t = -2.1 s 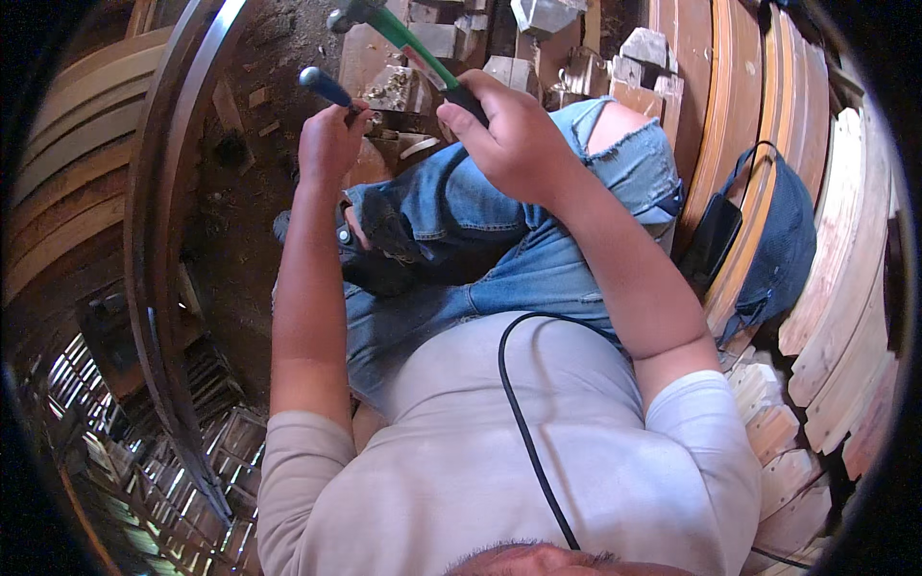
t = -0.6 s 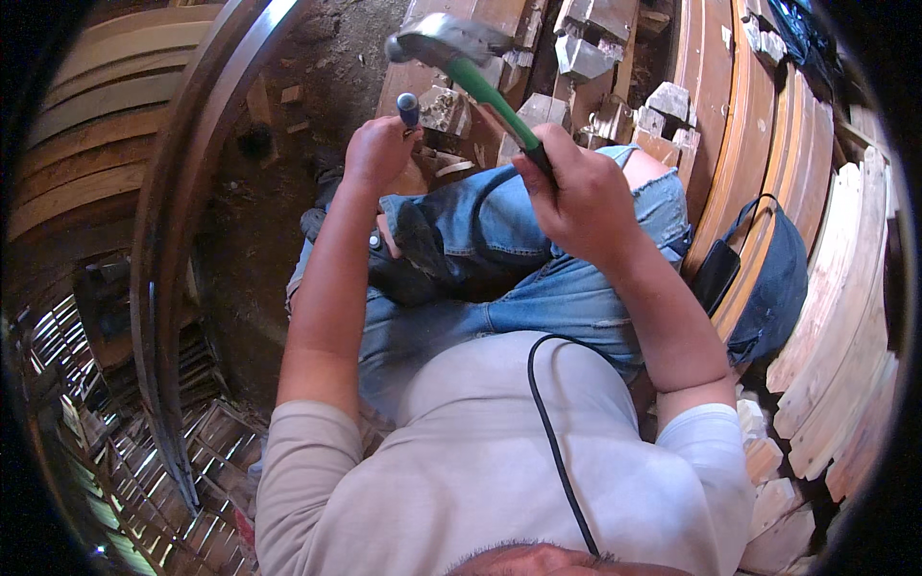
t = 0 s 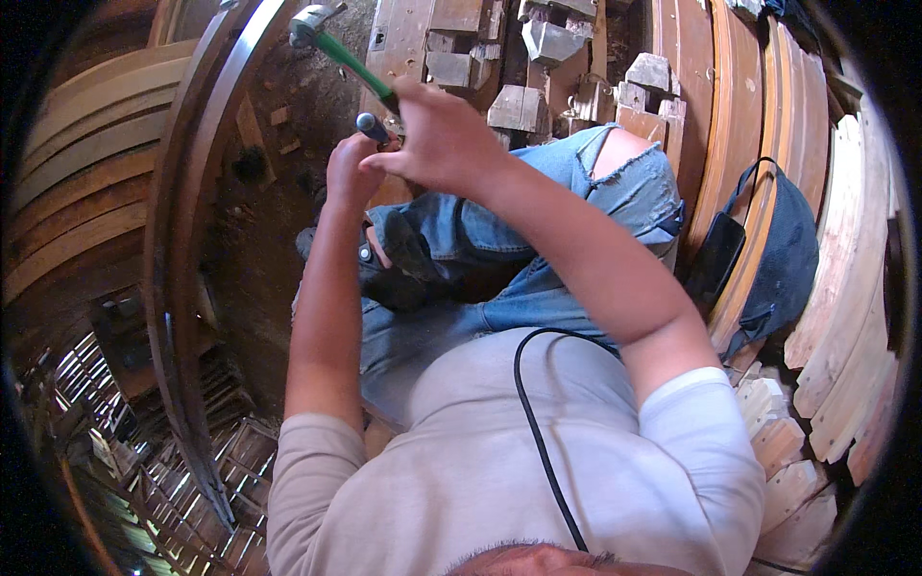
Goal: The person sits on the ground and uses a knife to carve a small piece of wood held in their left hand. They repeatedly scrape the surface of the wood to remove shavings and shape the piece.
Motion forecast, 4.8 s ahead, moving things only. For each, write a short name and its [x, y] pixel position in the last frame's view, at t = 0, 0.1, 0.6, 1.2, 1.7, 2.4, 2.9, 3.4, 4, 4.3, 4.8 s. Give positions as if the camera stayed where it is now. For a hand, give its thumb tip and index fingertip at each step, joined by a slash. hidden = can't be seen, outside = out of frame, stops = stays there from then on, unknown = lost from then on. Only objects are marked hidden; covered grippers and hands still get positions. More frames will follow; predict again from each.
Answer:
green-handled claw hammer: [353, 63] [345, 74] [421, 51] [389, 55] [418, 53] [412, 88] [441, 92] [507, 65] [508, 66] [498, 69] [497, 78]
blue-handled chisel: [377, 132] [376, 134] [414, 85] [399, 102] [409, 82] [448, 101] [481, 114] [496, 94] [496, 94] [496, 94] [505, 79]
small pale piece of wood: hidden hidden [380, 156] [378, 159] [375, 171] [370, 165] [366, 160] [367, 150] [362, 159] [375, 151] [403, 155]
left hand: [390, 151]/[381, 151] [385, 154]/[378, 151] [382, 157]/[374, 153] [379, 163]/[374, 151] [365, 182]/[374, 167] [388, 314]/[402, 263] [353, 171]/[365, 150] [355, 164]/[377, 139] [349, 171]/[374, 145] [363, 159]/[384, 142] [399, 168]/[397, 142]
right hand: [378, 150]/[405, 109] [364, 146]/[389, 111] [390, 89]/[410, 79] [381, 116]/[398, 100] [372, 105]/[402, 71] [423, 125]/[447, 80] [471, 117]/[489, 101] [529, 91]/[537, 66] [530, 101]/[538, 69] [508, 98]/[519, 62] [500, 113]/[508, 85]

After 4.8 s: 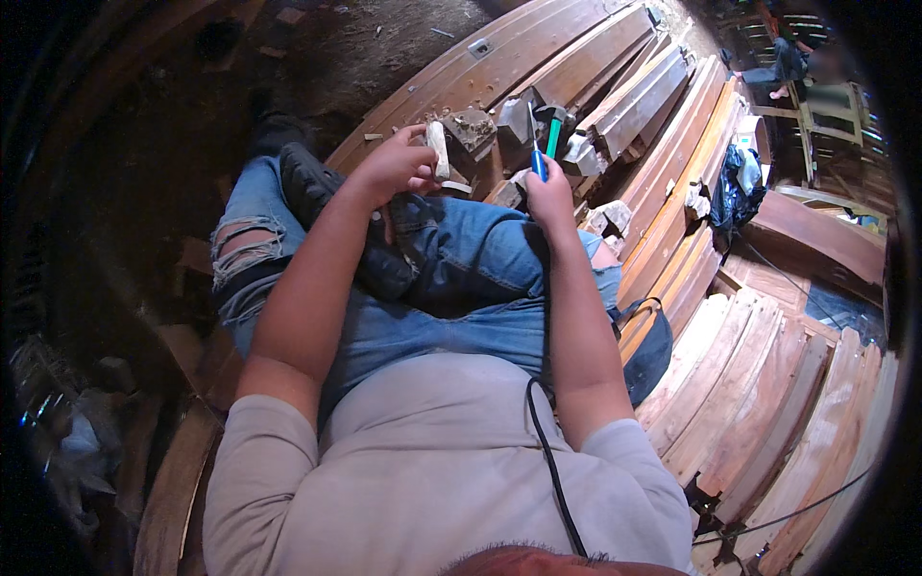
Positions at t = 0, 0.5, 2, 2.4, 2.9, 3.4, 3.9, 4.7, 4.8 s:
blue-handled chisel: [537, 156] [481, 204] [523, 194] [510, 201] [479, 204] [471, 203] [469, 190] stops
left hand: [437, 158]/[431, 133] [436, 168]/[424, 135] [493, 171]/[436, 128] [477, 178]/[451, 160] [438, 193]/[418, 146] [438, 184]/[424, 139] [447, 173]/[422, 136] [460, 161]/[435, 133] [459, 160]/[435, 134]
right hand: [530, 178]/[540, 162] [495, 222]/[498, 201] [524, 205]/[521, 194] [515, 214]/[513, 195] [495, 225]/[491, 202] [491, 228]/[488, 205] [491, 218]/[485, 198] [491, 212]/[487, 191] [489, 211]/[485, 191]

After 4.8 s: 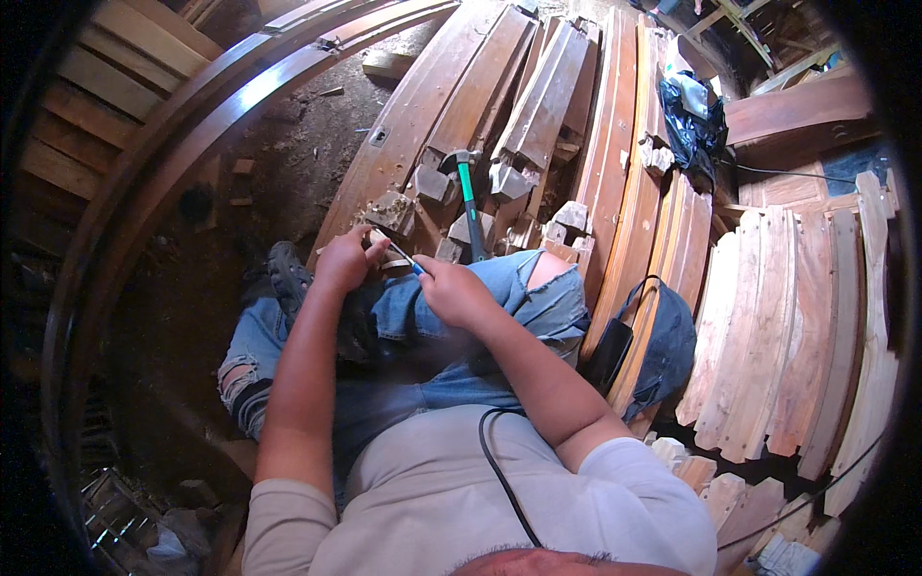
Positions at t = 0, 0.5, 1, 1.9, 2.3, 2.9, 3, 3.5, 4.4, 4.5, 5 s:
blue-handled chisel: [413, 264] [417, 270] [410, 268] [394, 258] [401, 252] [429, 259] [427, 260] [401, 263] [396, 263] [392, 262] [401, 256]
small pale piece of wood: [376, 239] [377, 247] [370, 250] [371, 248] [367, 245] [355, 234] [357, 234] [370, 248] [371, 250] [370, 251] [362, 244]
left hand: [388, 244]/[367, 229] [390, 259]/[368, 239] [382, 270]/[361, 241] [384, 265]/[361, 239] [377, 257]/[355, 239] [354, 231]/[349, 232] [355, 231]/[349, 232] [379, 260]/[362, 236] [382, 266]/[363, 241] [381, 268]/[364, 241] [371, 251]/[355, 233]
right hand: [421, 277]/[419, 260] [426, 283]/[419, 267] [425, 289]/[419, 273] [410, 283]/[404, 266] [409, 257]/[402, 252] [441, 274]/[435, 258] [436, 273]/[428, 258] [413, 272]/[405, 262] [406, 274]/[400, 262] [403, 275]/[397, 263] [408, 262]/[398, 252]

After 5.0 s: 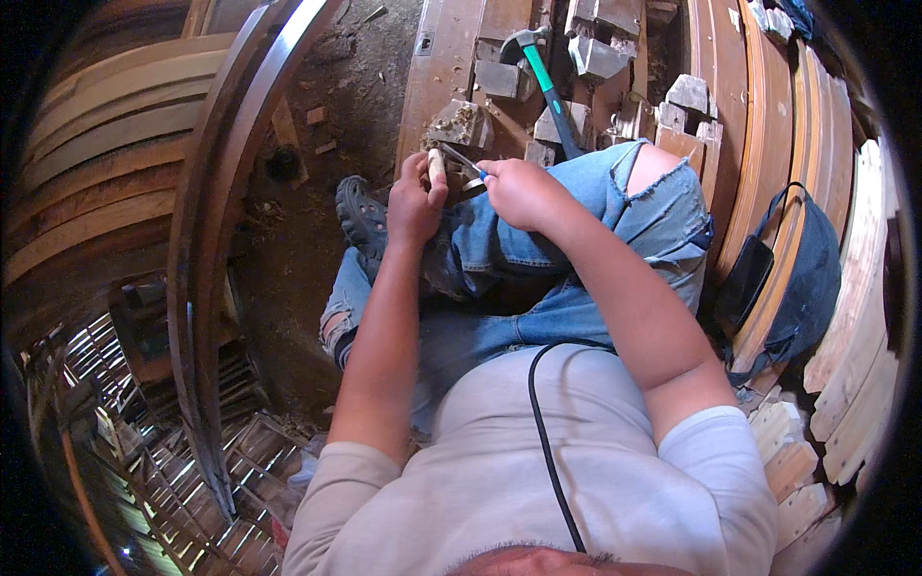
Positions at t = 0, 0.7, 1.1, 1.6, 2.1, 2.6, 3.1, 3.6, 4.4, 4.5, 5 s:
blue-handled chisel: [480, 173] [487, 178] [490, 187] [481, 180] [474, 162] [478, 176] [477, 174] [476, 174] [472, 166] [465, 159] [479, 167]
small pale piece of wood: [436, 167] [447, 164] [450, 162] [453, 159] [456, 156] [454, 160] [456, 157] [457, 157] [469, 146] stops
left hand: [447, 173]/[427, 156] [462, 185]/[440, 160] [472, 185]/[444, 158] [477, 179]/[452, 159] [479, 176]/[459, 163] [479, 179]/[460, 171] [482, 177]/[462, 171] [480, 172]/[461, 169] [473, 148]/[485, 147] stops
right hand: [488, 179]/[478, 167] [499, 193]/[493, 173] [511, 214]/[500, 183] [505, 210]/[499, 181] [495, 188]/[488, 162] [500, 199]/[491, 172] [502, 196]/[493, 170] [499, 198]/[491, 173] [493, 192]/[486, 169] [485, 182]/[481, 161] [500, 188]/[493, 164]

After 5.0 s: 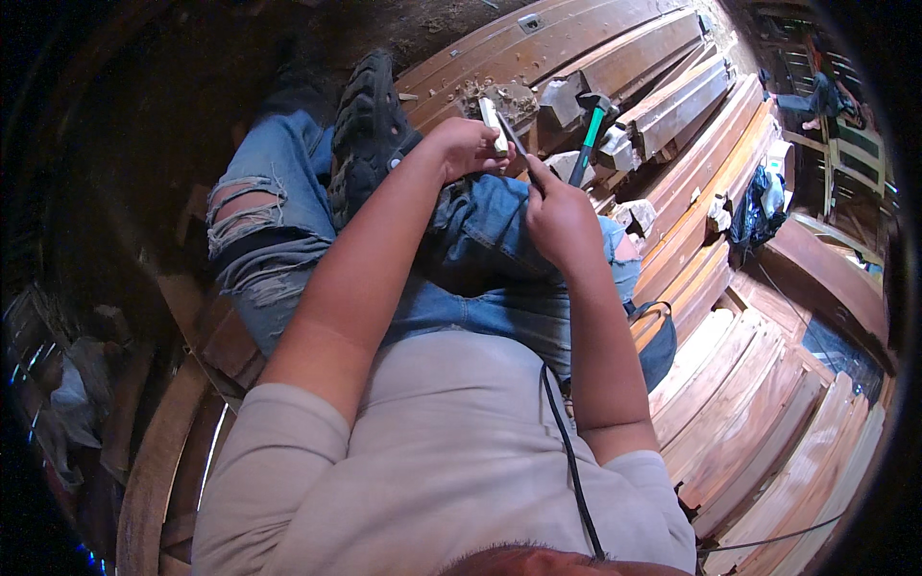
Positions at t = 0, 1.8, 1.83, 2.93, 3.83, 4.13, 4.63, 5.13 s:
left hand: [497, 131]/[504, 135] [497, 129]/[507, 134] [497, 128]/[507, 133] [507, 137]/[510, 128] [506, 159]/[506, 141] stops

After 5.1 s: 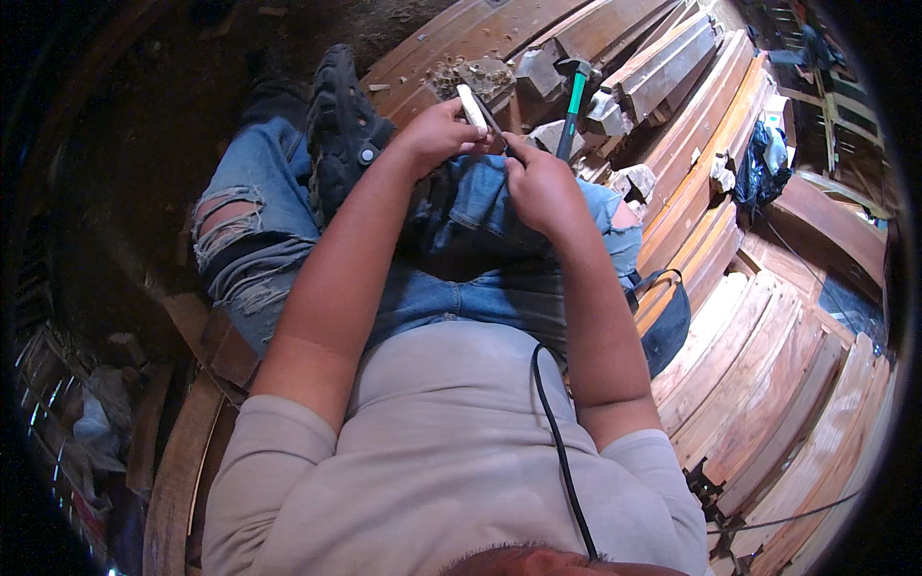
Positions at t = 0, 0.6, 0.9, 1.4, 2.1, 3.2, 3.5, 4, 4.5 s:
blue-handled chisel: [501, 137] [500, 133] [496, 130] [497, 130] [483, 116] [494, 131] [494, 131] [516, 140] [536, 139]
left hand: [486, 132]/[487, 118] [488, 130]/[489, 116] [489, 127]/[489, 115] [486, 127]/[490, 111] [480, 130]/[482, 117] [481, 127]/[484, 114] [477, 124]/[483, 112] [465, 121]/[470, 106] [460, 108]/[464, 101]
right hand: [510, 161]/[506, 135] [508, 156]/[505, 134] [507, 154]/[502, 132] [504, 144]/[500, 122] [494, 146]/[488, 127] [503, 158]/[500, 132] [502, 156]/[497, 135] [520, 156]/[519, 132] [534, 157]/[534, 137]

